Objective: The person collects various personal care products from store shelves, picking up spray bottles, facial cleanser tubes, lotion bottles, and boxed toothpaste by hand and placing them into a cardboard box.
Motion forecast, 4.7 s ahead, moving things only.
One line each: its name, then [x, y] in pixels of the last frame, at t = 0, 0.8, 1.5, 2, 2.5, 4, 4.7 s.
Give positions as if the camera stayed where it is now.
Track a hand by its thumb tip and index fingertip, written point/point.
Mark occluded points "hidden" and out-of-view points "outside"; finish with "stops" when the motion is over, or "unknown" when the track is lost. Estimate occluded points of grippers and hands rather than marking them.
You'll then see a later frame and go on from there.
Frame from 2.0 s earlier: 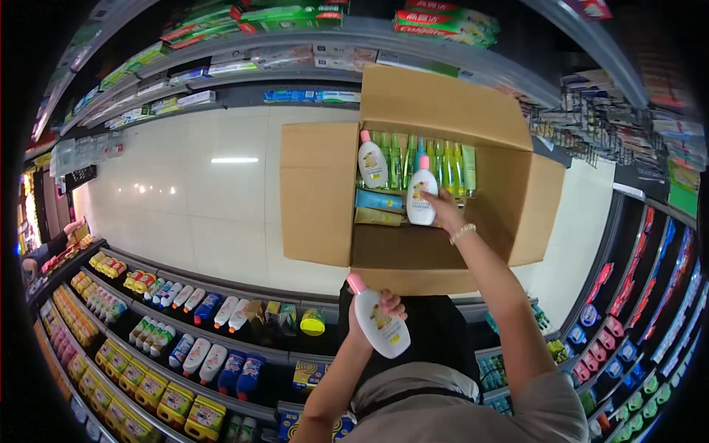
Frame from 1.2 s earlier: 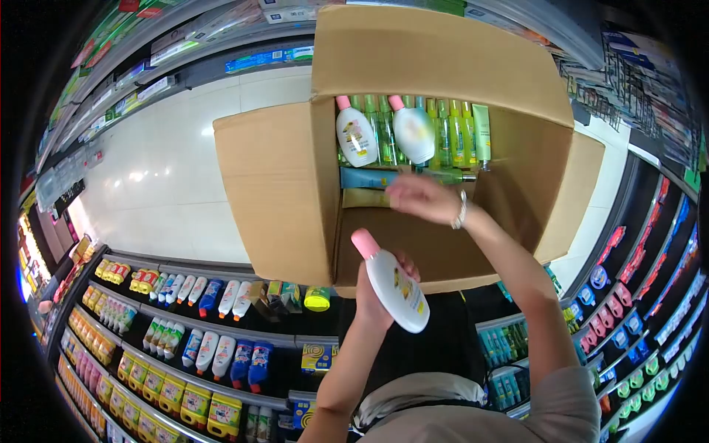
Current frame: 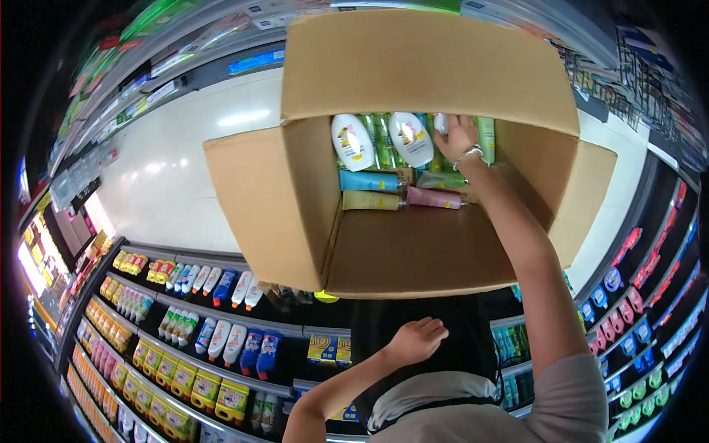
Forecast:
white lotion bottle with pink cap: [444, 125] [456, 138] stops
pink cleanser tube: hidden hidden outside outside outside outside [588, 407]
left hand: [439, 338]/[442, 336] [417, 350]/[419, 343] [512, 354]/[512, 347] [531, 317]/[533, 310] [561, 323]/[562, 316] [556, 415]/[553, 415] [583, 405]/[583, 405]
right hand: [438, 133]/[446, 110] [475, 362]/[480, 359] [480, 348]/[479, 341] [469, 339]/[467, 334] [502, 342]/[499, 337] outside [563, 437]/[560, 439]

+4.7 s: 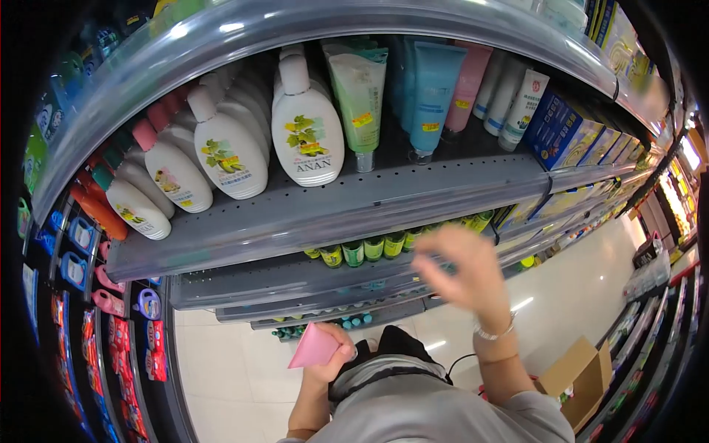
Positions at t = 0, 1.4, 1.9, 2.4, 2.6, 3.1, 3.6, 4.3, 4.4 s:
pink cleanser tube: [316, 348] [387, 328] [516, 319] [567, 339] [576, 330] [607, 277] [617, 311] [608, 362] [609, 358]
blue cleanser tube: [433, 97] [593, 297] [619, 394] outside [594, 431] [625, 375] [607, 405] [565, 401] [557, 395]
left hand: [349, 347]/[338, 339] [409, 340]/[404, 332] [540, 340]/[542, 331] [582, 356]/[586, 351] [591, 343]/[595, 338] [620, 289]/[619, 284] [627, 323]/[628, 321] [618, 372]/[619, 372] [618, 370]/[619, 370]
right hand: [421, 262]/[424, 246] [599, 303]/[596, 286] [619, 392]/[621, 389] outside [594, 430]/[592, 432] [627, 376]/[624, 378] [608, 406]/[605, 407] [564, 397]/[562, 404] [554, 393]/[554, 401]

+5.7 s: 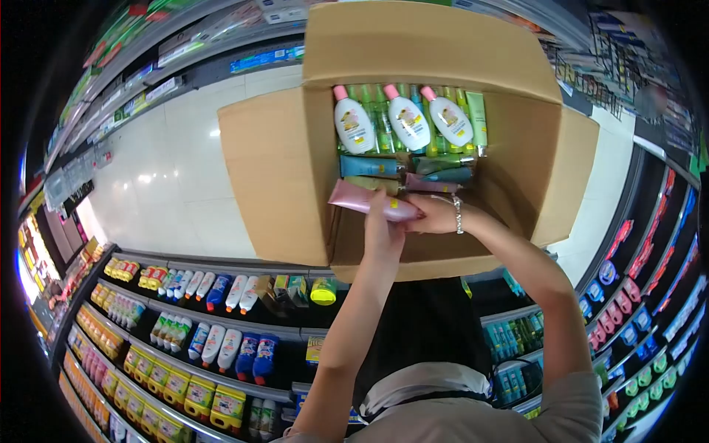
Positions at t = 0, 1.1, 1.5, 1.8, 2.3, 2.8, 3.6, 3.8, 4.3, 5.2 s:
pink cleanser tube: [372, 202] [374, 173] [374, 173] hidden hidden hidden hidden hidden hidden hidden
left hand: [384, 191]/[389, 191] [334, 259]/[339, 247] [417, 236]/[425, 230] [526, 259]/[534, 255] [578, 344]/[581, 343] [603, 301]/[604, 301] [582, 386]/[581, 387] [576, 390]/[574, 391] [584, 382]/[583, 383] [590, 376]/[588, 377]
right hand: [402, 232]/[403, 213] [467, 242]/[469, 228] [455, 309]/[454, 301] [481, 335]/[481, 326] [520, 353]/[520, 346] [573, 352]/[571, 346] [570, 362]/[566, 360] [568, 370]/[564, 368] [582, 427]/[581, 432] [579, 430]/[572, 437]

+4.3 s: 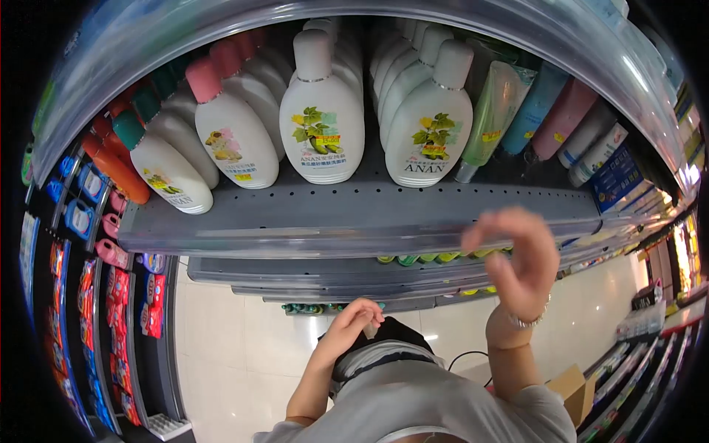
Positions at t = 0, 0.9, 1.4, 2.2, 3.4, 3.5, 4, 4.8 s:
white ANAN bottle with white cap: [431, 127] [434, 147] [398, 334] [343, 327] [321, 347] [324, 349] [369, 357] [514, 365]
green cleanser tube: [492, 119] [492, 119] [492, 119] [492, 119] [590, 234] [587, 257] [585, 299] [594, 431]
left hand: [370, 314]/[379, 314] [338, 318]/[346, 317] [318, 306]/[356, 304] [322, 295]/[364, 316] [325, 317]/[332, 349] [326, 317]/[333, 351] [381, 352]/[375, 365] [531, 353]/[513, 374]
right hand: [482, 263]/[484, 226] [416, 165]/[449, 133] [386, 367]/[396, 316] [400, 304]/[398, 281] [595, 263]/[584, 208] [600, 275]/[579, 223] [588, 311]/[570, 274] [593, 427]/[589, 426]

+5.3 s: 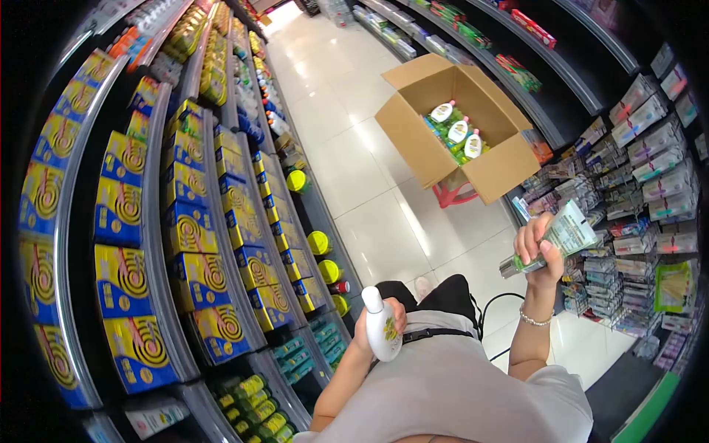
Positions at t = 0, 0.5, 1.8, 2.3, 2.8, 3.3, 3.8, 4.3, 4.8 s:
white ANAN bottle with white cap: [381, 328] [335, 209] [381, 81] [395, 87] [418, 88] [471, 132] [483, 154] [478, 145] [478, 145]
green cleanser tube: [554, 240] [417, 183] [450, 109] [438, 167] stops
left hand: [373, 299]/[394, 318] [339, 193]/[354, 214] [385, 79]/[387, 89] [402, 87]/[399, 94] [410, 85]/[415, 95] [411, 85]/[420, 83] [409, 95]/[417, 93] [411, 99]/[418, 100] [412, 102]/[419, 103]
right hand: [546, 242]/[541, 236] [390, 191]/[394, 187] [445, 109]/[456, 108] [439, 171]/[444, 173] [410, 82]/[420, 86] [467, 131]/[477, 134] [478, 153]/[489, 158] [461, 146]/[473, 140] [453, 145]/[470, 138]

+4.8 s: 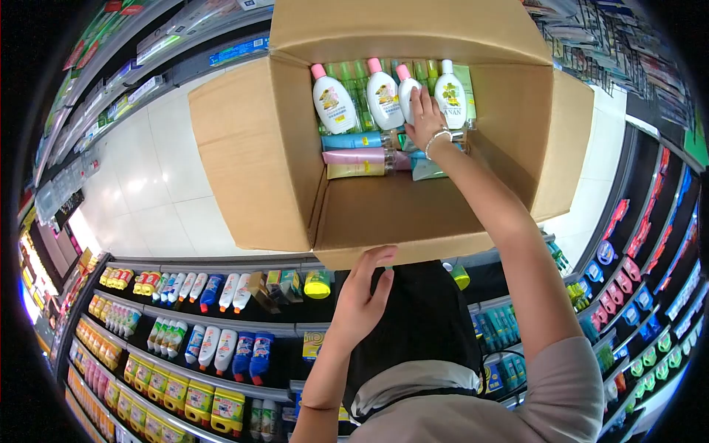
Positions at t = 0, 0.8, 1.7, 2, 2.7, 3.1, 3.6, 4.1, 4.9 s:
white lotion bottle with teal cap: hidden hidden [611, 391] [611, 391] [611, 391] [611, 391] [611, 392] [612, 387] [598, 341]
left hand: [387, 273]/[394, 254] [385, 301]/[390, 283] [573, 337]/[573, 327] [576, 356]/[577, 350] [609, 284]/[611, 274] [623, 351]/[623, 351] [609, 392]/[617, 395] [609, 391]/[620, 390] [611, 348]/[598, 356]
right hand: [409, 125]/[417, 89] [475, 246]/[475, 231] [508, 334]/[511, 323] [526, 331]/[526, 323] [567, 312]/[563, 307] [578, 300]/[571, 295] [579, 312]/[573, 309] [574, 304]/[566, 304] [597, 336]/[594, 336]

